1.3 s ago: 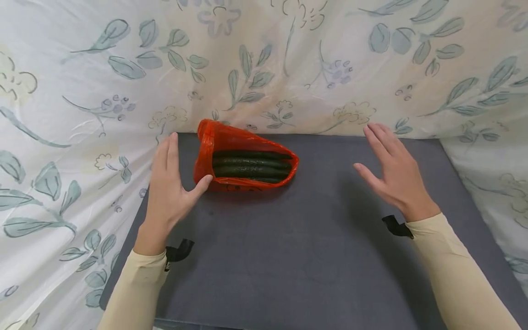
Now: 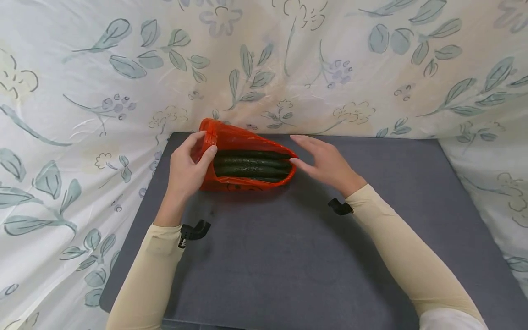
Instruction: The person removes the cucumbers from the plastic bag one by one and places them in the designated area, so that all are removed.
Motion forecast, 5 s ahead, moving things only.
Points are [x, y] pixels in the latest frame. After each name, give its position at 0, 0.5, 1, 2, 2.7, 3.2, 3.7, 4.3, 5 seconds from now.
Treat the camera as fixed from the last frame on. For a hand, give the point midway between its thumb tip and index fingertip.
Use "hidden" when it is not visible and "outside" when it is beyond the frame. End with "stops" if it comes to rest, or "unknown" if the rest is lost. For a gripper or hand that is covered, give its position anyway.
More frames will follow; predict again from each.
green cucumber: [252, 163] [252, 163] [252, 163] [252, 163] [250, 162] [248, 162] [252, 155] [267, 150] [296, 142]
right hand: [292, 150] [280, 155] [271, 164] [264, 173] [266, 173] [268, 165] [279, 153] [298, 150] [327, 145]

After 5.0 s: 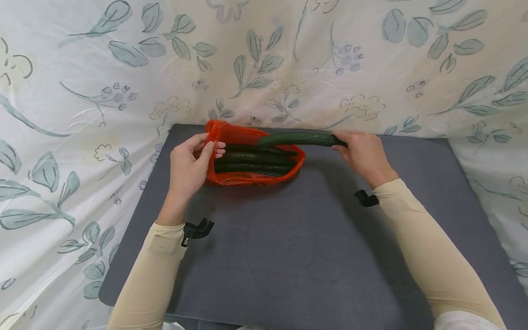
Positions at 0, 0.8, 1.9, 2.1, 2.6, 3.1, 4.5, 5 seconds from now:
green cucumber: [303, 138] [333, 137] [348, 150] stops
right hand: [335, 142] [365, 142] [377, 153] [376, 155] [376, 157] [367, 150] [287, 149] [274, 151]

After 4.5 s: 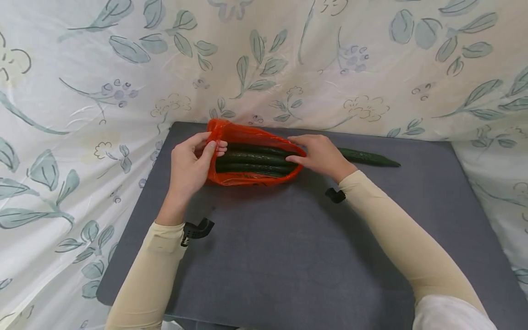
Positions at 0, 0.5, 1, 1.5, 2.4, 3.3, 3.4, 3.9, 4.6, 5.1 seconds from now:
green cucumber: [258, 159] [258, 159] [258, 159] [258, 159] [257, 158] [257, 153] [258, 152] [264, 150] [286, 148] [299, 145]
right hand: [290, 150] [276, 151] [269, 157] [268, 160] [270, 162] [274, 153] [276, 152] [290, 150] [317, 150] [330, 149]

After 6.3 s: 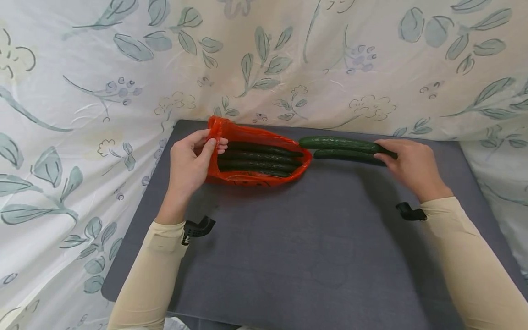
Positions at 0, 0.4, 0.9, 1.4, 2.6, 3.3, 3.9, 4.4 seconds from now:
green cucumber: [347, 144] [356, 145] [359, 155] [357, 160] [356, 165] stops
right hand: [378, 150] [388, 152] [392, 159] [388, 165] [384, 172] [361, 161] [321, 152] [293, 157]

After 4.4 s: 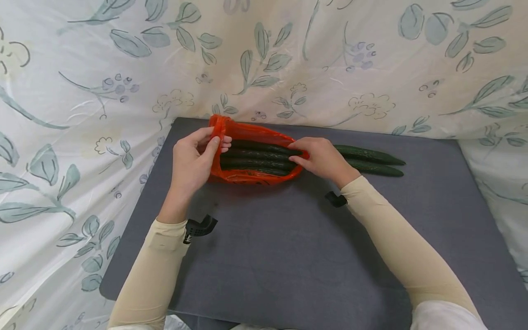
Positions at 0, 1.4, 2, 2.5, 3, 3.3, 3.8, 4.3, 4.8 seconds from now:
right hand: [292, 155] [276, 174] [276, 176] [276, 178] [274, 170] [273, 166] [274, 169] [279, 171] [289, 164]

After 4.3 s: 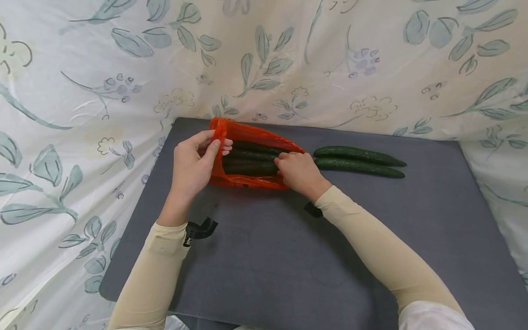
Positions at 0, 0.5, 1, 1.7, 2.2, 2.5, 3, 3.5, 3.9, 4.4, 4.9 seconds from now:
green cucumber: [262, 168] [262, 165] [270, 160] [299, 159] [318, 158] [331, 160] [350, 165] [361, 171] [358, 178] stops
right hand: [281, 171] [291, 164] [309, 160] [334, 162] [354, 162] [369, 164] [387, 172] [396, 179] [391, 183] [388, 186] [377, 178]

